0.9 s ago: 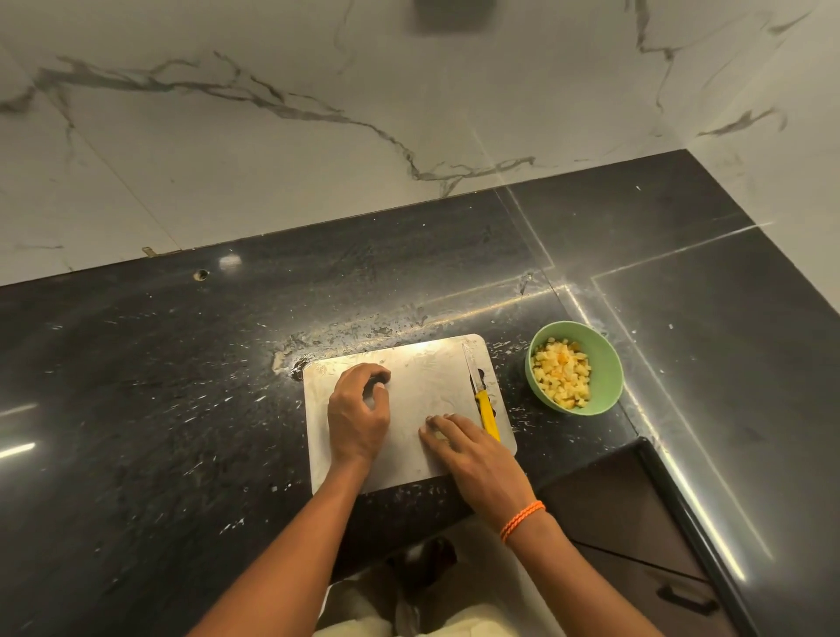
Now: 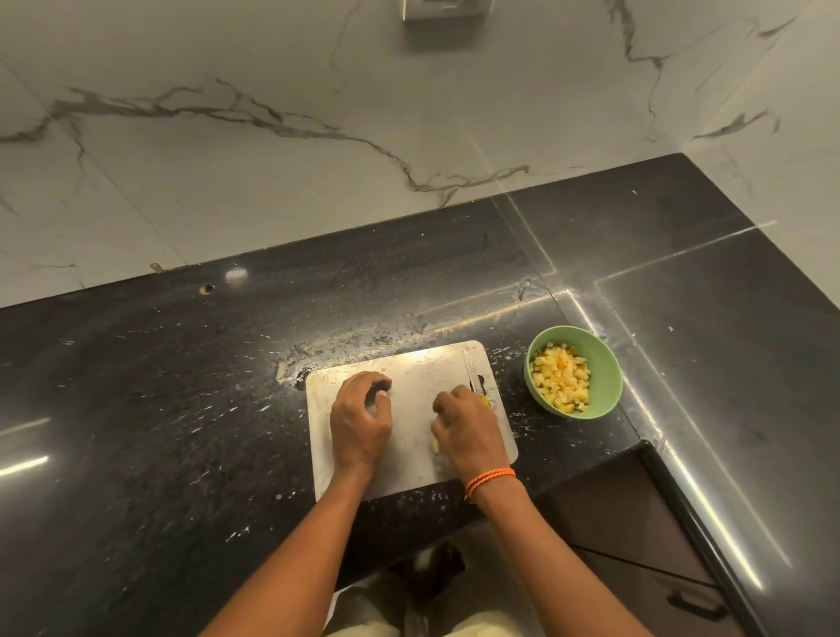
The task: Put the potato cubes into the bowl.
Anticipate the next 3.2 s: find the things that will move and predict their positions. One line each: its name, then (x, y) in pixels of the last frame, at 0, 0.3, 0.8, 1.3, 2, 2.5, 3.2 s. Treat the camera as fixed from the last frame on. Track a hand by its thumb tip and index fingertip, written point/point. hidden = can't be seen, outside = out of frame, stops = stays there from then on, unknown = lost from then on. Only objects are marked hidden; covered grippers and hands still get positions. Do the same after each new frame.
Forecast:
small bunch of potato cubes: (436, 444) (436, 444) (436, 444) hidden hidden hidden (577, 374)
right hand: (439, 416)/(438, 410) (582, 343)/(583, 334) (447, 423)/(445, 403) (434, 480)/(430, 460) (436, 452)/(430, 435) (436, 441)/(432, 433) (574, 363)/(568, 353)

